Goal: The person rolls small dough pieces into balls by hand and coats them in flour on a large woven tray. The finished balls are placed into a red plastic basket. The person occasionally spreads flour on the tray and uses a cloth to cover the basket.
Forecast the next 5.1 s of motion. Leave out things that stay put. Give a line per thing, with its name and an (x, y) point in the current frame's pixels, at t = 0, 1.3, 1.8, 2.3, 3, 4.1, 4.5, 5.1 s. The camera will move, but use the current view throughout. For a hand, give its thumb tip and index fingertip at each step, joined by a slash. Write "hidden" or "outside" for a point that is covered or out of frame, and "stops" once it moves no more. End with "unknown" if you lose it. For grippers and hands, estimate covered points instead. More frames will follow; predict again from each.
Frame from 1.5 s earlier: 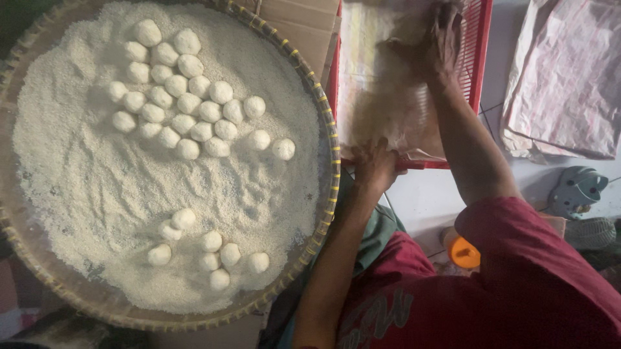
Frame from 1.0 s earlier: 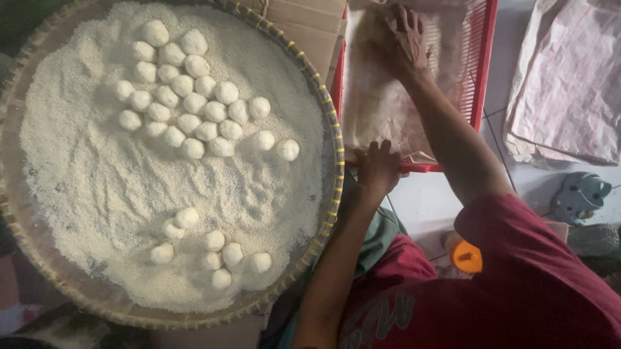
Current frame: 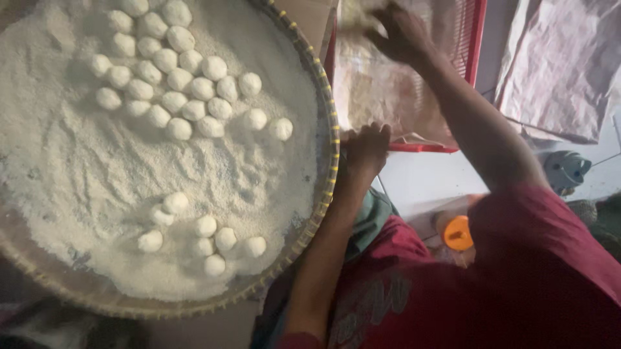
white dough ball: (281, 129) (281, 129) (290, 114) (234, 189) hidden hidden hidden (359, 52)
left hand: (382, 146)/(383, 132) (361, 148)/(363, 131) (308, 237)/(302, 225) (199, 197)/(197, 157) (135, 198)/(137, 155) (171, 189)/(184, 144) (207, 174)/(173, 160) (202, 189)/(206, 152)
right hand: (360, 30)/(363, 8) (421, 139)/(416, 129) (305, 135)/(295, 114) (227, 180)/(209, 151) (196, 204)/(171, 174) (206, 207)/(177, 189) (302, 141)/(281, 138) (220, 161)/(199, 132)

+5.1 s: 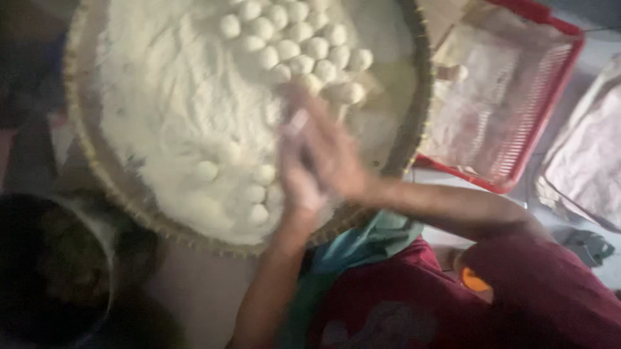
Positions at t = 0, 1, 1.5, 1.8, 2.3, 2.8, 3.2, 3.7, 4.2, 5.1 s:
white dough ball: hidden hidden hidden (228, 137) hidden hidden hidden hidden hidden (504, 59)
left hand: (292, 133)/(301, 106) (258, 112)/(289, 85) (270, 131)/(251, 113) (252, 136)/(238, 122) (263, 105)/(275, 77) (258, 109)/(287, 79) (237, 100)/(267, 63) (296, 134)/(281, 113) (277, 135)/(275, 113) (232, 106)/(258, 71)
right hand: (311, 117)/(298, 88) (295, 122)/(273, 91) (398, 130)/(396, 115) (363, 113)/(367, 90) (276, 129)/(256, 94) (262, 122)/(243, 92) (271, 124)/(257, 87) (372, 159)/(363, 120) (286, 115)/(271, 91) (252, 132)/(230, 94)

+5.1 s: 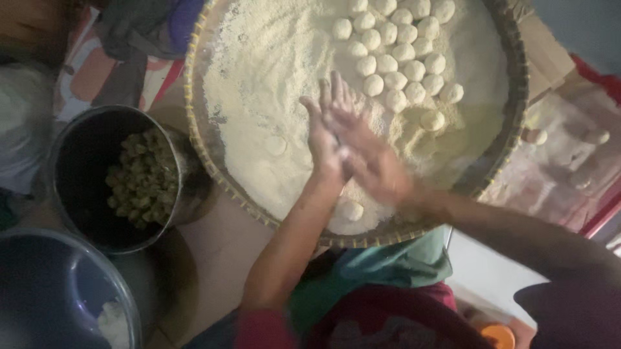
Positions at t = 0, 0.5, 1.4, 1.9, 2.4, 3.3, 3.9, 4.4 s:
white dough ball: (276, 145) (276, 145) (373, 143) (432, 141) (432, 143) hidden hidden hidden
left hand: (326, 103)/(355, 81) (349, 109)/(368, 84) (347, 137)/(346, 116) (424, 150)/(431, 130) (434, 144)/(430, 130) (312, 105)/(336, 84) (313, 93)/(347, 70) (321, 96)/(360, 77)
right hand: (347, 129)/(337, 92) (356, 138)/(351, 113) (375, 114)/(372, 90) (456, 78)/(453, 60) (441, 66)/(438, 51) (349, 128)/(342, 101) (349, 119)/(343, 96) (353, 118)/(351, 90)

